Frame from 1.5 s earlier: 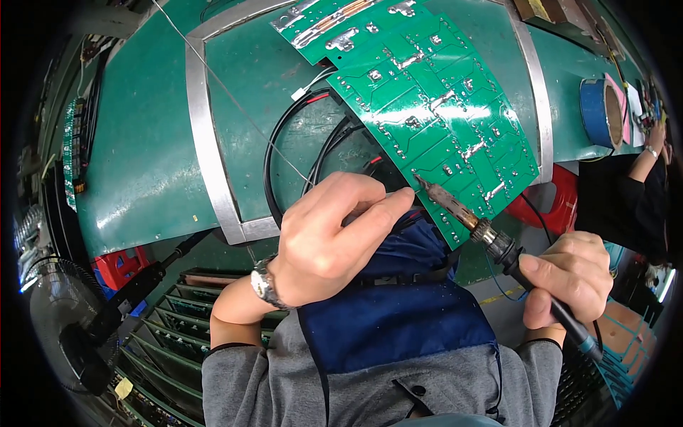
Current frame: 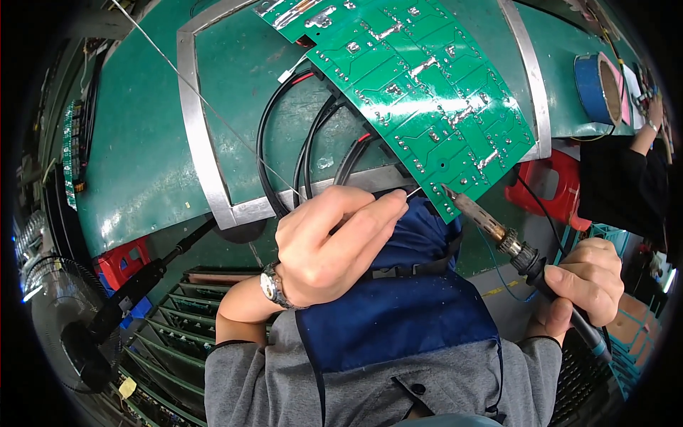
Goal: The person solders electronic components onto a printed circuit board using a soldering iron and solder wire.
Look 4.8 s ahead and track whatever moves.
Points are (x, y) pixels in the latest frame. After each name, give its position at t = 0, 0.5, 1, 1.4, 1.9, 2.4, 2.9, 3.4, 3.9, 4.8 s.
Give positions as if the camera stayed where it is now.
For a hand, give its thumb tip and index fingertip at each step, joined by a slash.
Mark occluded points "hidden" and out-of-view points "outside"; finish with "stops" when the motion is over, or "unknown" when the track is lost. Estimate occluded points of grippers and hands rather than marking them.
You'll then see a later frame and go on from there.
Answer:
soldering iron: (528, 263) (514, 267) (527, 280) (511, 273) (523, 292) (521, 283) (601, 230) (622, 152) (617, 141) (583, 147)
solder wire: (240, 139) (249, 136) (248, 129) (245, 119) (245, 130) (249, 121) (226, 117) (196, 112) (192, 89) (156, 68)
left hand: (388, 210)/(396, 196) (399, 213)/(411, 200) (399, 226)/(410, 214) (395, 203)/(405, 193) (407, 235)/(415, 225) (418, 234)/(426, 220) (404, 236)/(407, 220) (340, 196)/(332, 178) (311, 155)/(304, 139) (287, 154)/(279, 143)
right hand: (551, 307)/(550, 269) (528, 314)/(534, 276) (540, 328)/(546, 289) (525, 305)/(531, 277) (541, 329)/(545, 299) (533, 326)/(538, 291) (614, 256)/(619, 233) (625, 150)/(625, 139) (628, 157)/(625, 144) (600, 169)/(595, 149)

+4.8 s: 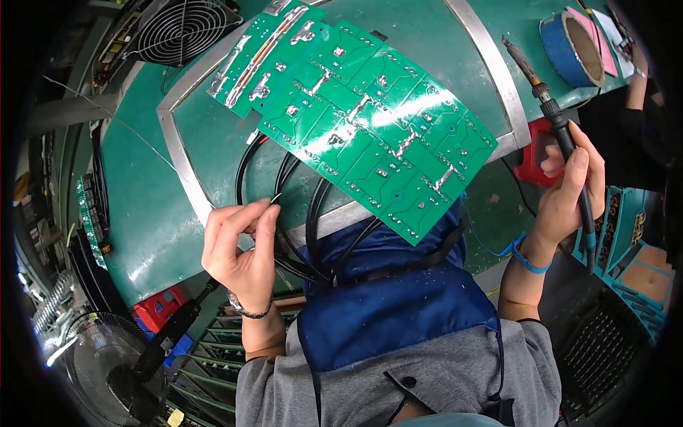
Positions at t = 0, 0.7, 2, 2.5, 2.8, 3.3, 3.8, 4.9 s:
soldering iron: (559, 128) (543, 143) (512, 129) (509, 125) (514, 127) (505, 137) (543, 125) (510, 94)
solder wire: (149, 147) (141, 154) (139, 114) (139, 114) (139, 114) (139, 114) (164, 156) (207, 150)
green circuit board with black cables: (352, 115) (352, 115) (350, 120) (348, 120) (332, 125) (356, 126) stops
left hand: (271, 206)/(262, 201) (254, 206)/(245, 202) (202, 125)/(190, 98) (235, 62)/(238, 51) (195, 82)/(203, 66) (234, 74)/(236, 54) (212, 209)/(206, 199) (347, 179)/(362, 146)
right hand: (581, 148)/(574, 125) (567, 171)/(553, 133) (487, 152)/(507, 129) (488, 157)/(509, 128) (494, 163)/(515, 136) (498, 169)/(509, 147) (594, 122)/(564, 106) (539, 59)/(522, 76)

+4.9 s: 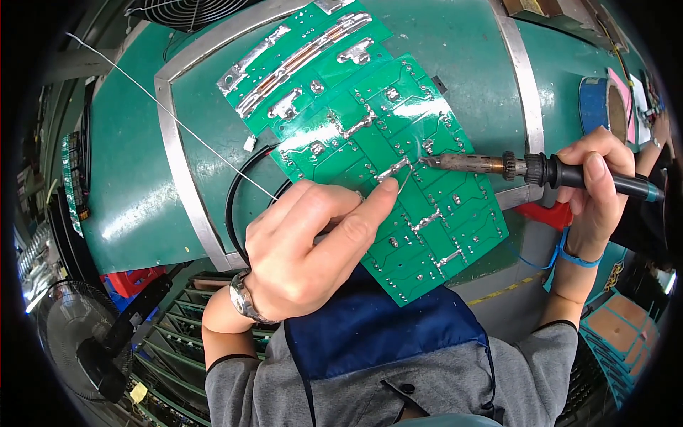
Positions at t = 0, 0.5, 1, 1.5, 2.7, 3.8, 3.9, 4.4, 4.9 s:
soldering iron: (550, 171) (578, 202) (586, 229) (576, 238) (575, 246) (621, 211) (613, 223) (530, 277) (526, 268)
solder wire: (203, 141) hidden hidden hidden hidden (138, 216) (145, 220) (233, 253) (199, 214)
green circuit board with black cables: hidden hidden outside hidden (128, 121) (127, 111) stops
left hand: (359, 213)/(388, 189) (146, 178)/(133, 155) outside outside (131, 179)/(113, 160) (132, 228)/(130, 225) (106, 244)/(104, 240) (336, 277)/(354, 266) (339, 272)/(368, 257)
right hand: (592, 152)/(566, 154) (617, 208)/(594, 198) (620, 244)/(602, 232) (612, 251)/(594, 234) (609, 272)/(592, 248) (631, 222)/(630, 202) (629, 254)/(626, 222) (574, 292)/(560, 266) (564, 278)/(554, 255)

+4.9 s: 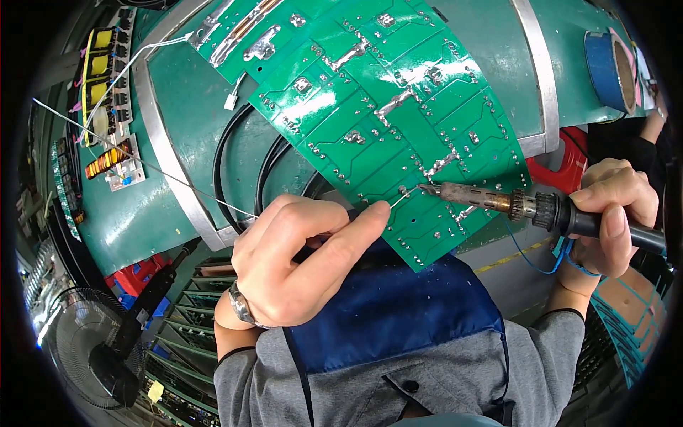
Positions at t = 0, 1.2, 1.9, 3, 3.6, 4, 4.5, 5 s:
soldering iron: (557, 213) (618, 217) (618, 166) (601, 212) (623, 203) hidden (610, 162) (604, 156)
solder wire: (171, 176) (159, 158) hidden hidden hidden hidden hidden hidden
green circuit board with black cables: (379, 112) (379, 112) (379, 112) (557, 65) (602, 104) outside (341, 116) (360, 121)
left hand: (342, 232)/(373, 208) (336, 260)/(353, 249) (207, 11)/outside unknown
right hand: (601, 222)/(585, 197) (648, 234)/(632, 209) (626, 181)/(620, 145) (588, 160)/(596, 138) (610, 150)/(621, 130) unknown

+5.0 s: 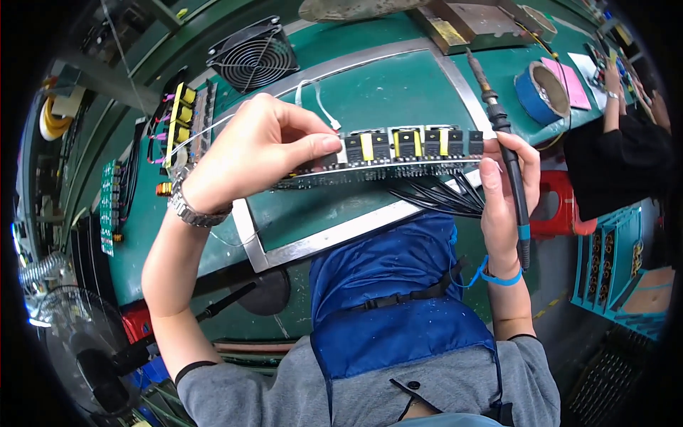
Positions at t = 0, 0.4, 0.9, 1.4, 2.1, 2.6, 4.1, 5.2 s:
soldering iron: (504, 139) (498, 133) (495, 123) (556, 138) (545, 156) (528, 140) (517, 123) (507, 133)
green circuit board with black cables: (368, 160) (368, 155) (358, 153) (315, 90) (384, 136) (400, 140) (280, 132) (264, 1)
left hand: (336, 145)/(331, 147) (339, 88)/(359, 109) (250, 186)/(248, 168) (201, 92)/(201, 67) (515, 184)/(512, 165) (301, 101)/(319, 63) (222, 183)/(257, 153) outside/(201, 1)
right hand: (486, 163)/(499, 137) (483, 150)/(494, 127) (483, 138)/(492, 116) (551, 150)/(551, 127) (559, 166)/(545, 144) (527, 153)/(527, 134) (541, 163)/(520, 131) (514, 168)/(506, 148)

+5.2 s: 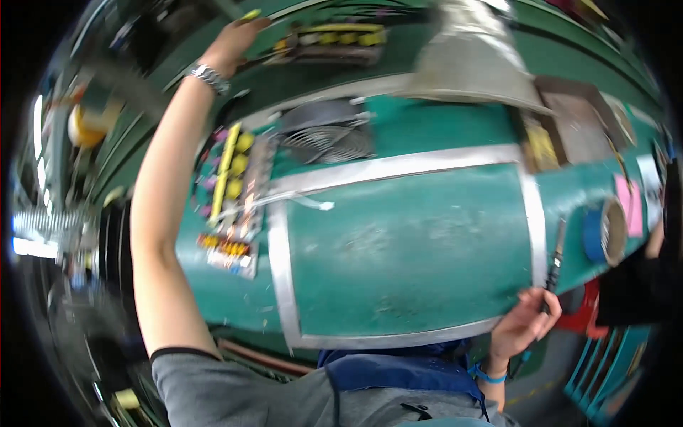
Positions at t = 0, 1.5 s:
green circuit board with black cables: (235, 194) (414, 284)
left hand: (264, 21)/(259, 25) (384, 235)/(395, 239)
right hand: (544, 317)/(546, 292) (539, 289)/(543, 271)

